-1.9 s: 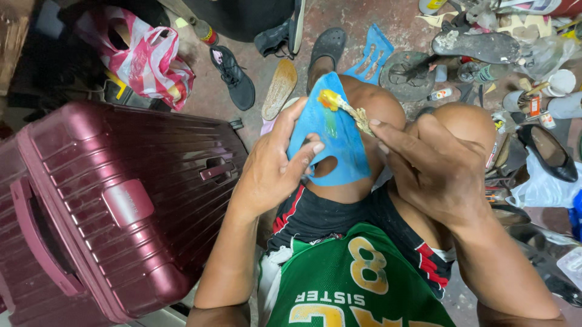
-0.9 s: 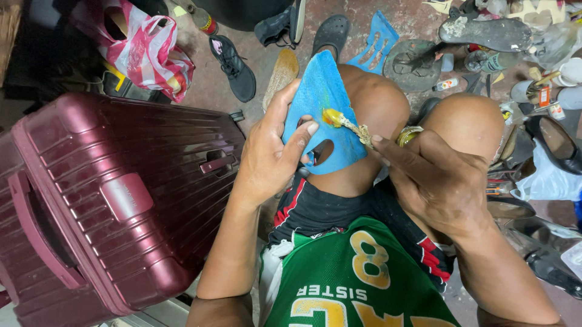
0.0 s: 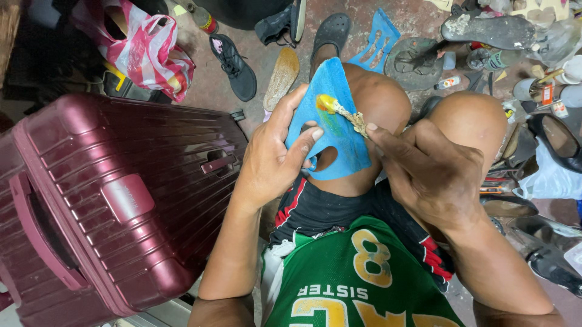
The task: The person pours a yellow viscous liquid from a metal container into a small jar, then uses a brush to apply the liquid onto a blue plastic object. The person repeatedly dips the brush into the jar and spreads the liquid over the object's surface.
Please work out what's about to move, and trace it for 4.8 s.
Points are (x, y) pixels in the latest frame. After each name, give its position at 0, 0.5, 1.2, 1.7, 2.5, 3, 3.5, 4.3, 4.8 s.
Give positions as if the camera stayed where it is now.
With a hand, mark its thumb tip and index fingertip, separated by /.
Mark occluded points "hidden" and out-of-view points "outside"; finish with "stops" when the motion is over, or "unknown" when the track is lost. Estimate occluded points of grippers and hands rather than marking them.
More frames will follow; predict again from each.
blue plastic sandal strap: (329, 124) (334, 133) (313, 119) (315, 128) (335, 134) (344, 138) (344, 150) stops
glue-crusted brush: (356, 120) (361, 108) (362, 141) (436, 96) (488, 169) (412, 133) (439, 95) (406, 114) (398, 118)
left hand: (318, 133)/(307, 85) (321, 141)/(316, 91) (305, 124)/(297, 76) (303, 130)/(298, 86) (325, 136)/(324, 91) (333, 141)/(335, 100) (332, 153)/(341, 110) (333, 149)/(341, 106) (330, 149)/(339, 106)
right hand: (386, 151)/(373, 129) (386, 140)/(374, 118) (397, 173)/(381, 151) (463, 130)/(464, 107) (525, 188)/(503, 162) (447, 163)/(436, 132) (470, 117)/(470, 97) (433, 136)/(432, 117) (433, 133)/(426, 121)

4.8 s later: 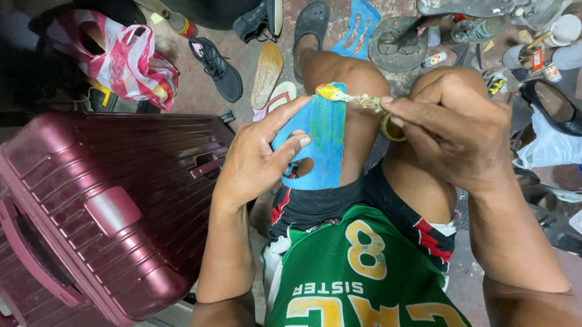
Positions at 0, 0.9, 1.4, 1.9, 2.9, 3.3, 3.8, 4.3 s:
blue plastic sandal strap: (314, 140) (306, 137) (292, 120) (281, 110) (292, 99) (296, 99) (309, 102) (308, 103)
glue-crusted brush: (366, 101) (363, 113) (353, 146) (451, 137) (448, 160) (447, 169) (382, 150) (374, 143)
left hand: (303, 141)/(306, 96) (297, 140)/(298, 95) (286, 123)/(280, 82) (272, 111)/(265, 69) (295, 122)/(279, 76) (300, 122)/(285, 78) (315, 125)/(298, 73) (314, 128)/(301, 78)
right hand: (404, 112)/(392, 101) (399, 123)/(383, 112) (386, 159)/(371, 146) (479, 156)/(470, 134) (524, 153)/(515, 142) (462, 176)/(463, 159) (415, 166)/(402, 154) (392, 165)/(393, 149)

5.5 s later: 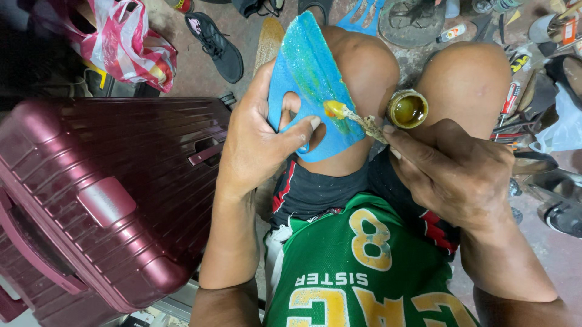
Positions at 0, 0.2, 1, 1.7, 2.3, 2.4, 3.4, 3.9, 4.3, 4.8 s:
blue plastic sandal strap: (311, 94) (312, 95) (315, 99) (301, 90) (284, 93) (287, 93) (281, 94) (285, 93) (280, 93) (281, 95)
glue-crusted brush: (368, 125) (367, 125) (357, 120) (369, 126) (372, 140) (370, 138) (374, 143) (364, 131) (368, 139) (370, 139)
left hand: (314, 123)/(302, 60) (315, 125)/(301, 59) (316, 131)/(304, 65) (307, 121)/(293, 61) (293, 118)/(280, 69) (294, 118)/(281, 71) (289, 112)/(273, 69) (292, 114)/(279, 69) (288, 111)/(273, 69) (288, 113)/(274, 69)
right hand: (395, 145)/(389, 128) (395, 144)/(386, 128) (389, 140)/(376, 125) (395, 150)/(388, 135) (395, 158)/(391, 147) (397, 157)/(391, 147) (396, 159)/(395, 152) (387, 150)/(383, 135) (393, 154)/(388, 144) (394, 154)/(393, 145)

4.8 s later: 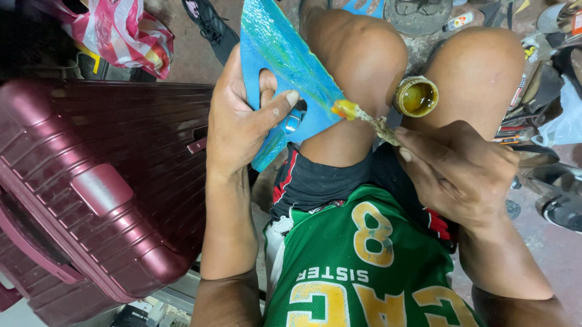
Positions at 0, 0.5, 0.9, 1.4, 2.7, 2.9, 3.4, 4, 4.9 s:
blue plastic sandal strap: (287, 77) (295, 86) (276, 74) (278, 78) (192, 97) (195, 75) (184, 77) (187, 87) (192, 14)
glue-crusted brush: (380, 127) (378, 108) (388, 143) (403, 82) (475, 29) (502, 30) (427, 58) (439, 45) (501, 12)
small glass jar of yellow glue: (416, 96) (416, 96) (416, 96) (416, 96) (416, 96) (416, 96) (403, 84) (413, 79) (474, 38)
left hand: (294, 98)/(281, 49) (299, 110)/(288, 59) (284, 97)/(271, 54) (283, 97)/(268, 62) (199, 87)/(176, 82) (193, 59)/(177, 46) (208, 69)/(182, 53) (223, 74)/(191, 58) (222, 35)/outside
right hand: (404, 143)/(405, 133) (406, 127)/(402, 114) (415, 151)/(410, 143) (425, 110)/(430, 95) (481, 67)/(470, 47) (495, 70)/(472, 67) (385, 100)/(401, 83) (399, 90)/(426, 67) (457, 61)/(487, 40)

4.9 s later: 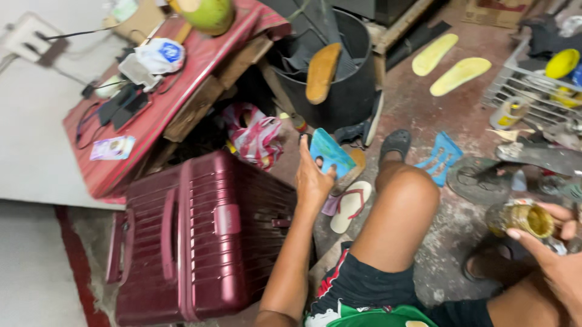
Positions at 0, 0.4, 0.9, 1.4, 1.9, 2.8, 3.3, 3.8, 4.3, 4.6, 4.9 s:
blue plastic sandal strap: (331, 156) (338, 127) (372, 99) (394, 31) (386, 24) (387, 22) (389, 23) (384, 48) stops
glue-crusted brush: (545, 210) (574, 204) (565, 203) (579, 226) outside (564, 287) (550, 253) (554, 201) outside outside outside
small glass jar of yellow glue: (522, 221) (518, 222) (510, 219) (519, 228) (522, 275) (503, 288) (498, 256) (504, 210) (529, 217) (545, 227) (559, 237)
left hand: (335, 168)/(302, 135) (343, 134)/(314, 106) (371, 98)/(352, 84) (381, 20)/(380, 23) (369, 13)/(348, 19) (378, 26)/(333, 26) (383, 23)/(338, 20) unknown
right hand: (512, 235)/(538, 227) (509, 235)/(551, 241) (502, 231)/(540, 224) (513, 248)/(534, 226) (512, 283)/(537, 258) (534, 283)/(529, 292) (501, 278)/(507, 245) (500, 229)/(526, 204) (521, 234)/(557, 216) (533, 243)/(572, 223) (547, 251)/outside

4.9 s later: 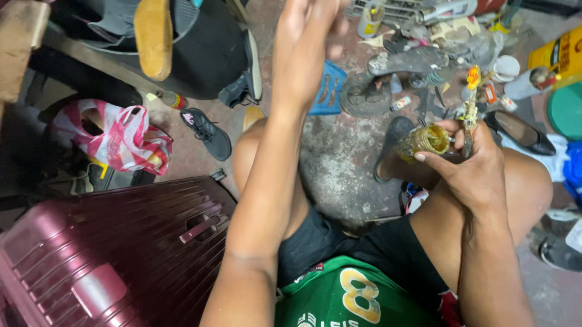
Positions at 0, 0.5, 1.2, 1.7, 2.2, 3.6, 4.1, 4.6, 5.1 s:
blue plastic sandal strap: (328, 90) (328, 90) (327, 97) (328, 93) (278, 113) (299, 191) (290, 198) (222, 193) (252, 195)
glue-crusted brush: (470, 111) (512, 123) (486, 113) (458, 107) (427, 131) (398, 167) (365, 179) (399, 185) (407, 207)
small glass jar of yellow glue: (426, 143) (455, 151) (437, 136) (417, 146) (408, 156) (359, 178) stops
left hand: outside (319, 69)/(324, 76) (331, 94)/(324, 96) (329, 78)/(331, 75) (260, 96)/(278, 104) (285, 170)/(288, 165) (273, 174)/(282, 171) (210, 173)/(226, 161) (236, 190)/(231, 179)
right hand: (420, 157)/(446, 127) (451, 163)/(483, 138) (434, 147)/(461, 119) (412, 159)/(433, 128) (398, 174)/(429, 149) (415, 183)/(415, 182) (382, 187)/(389, 189) (423, 187)/(411, 181) (423, 211)/(414, 202)

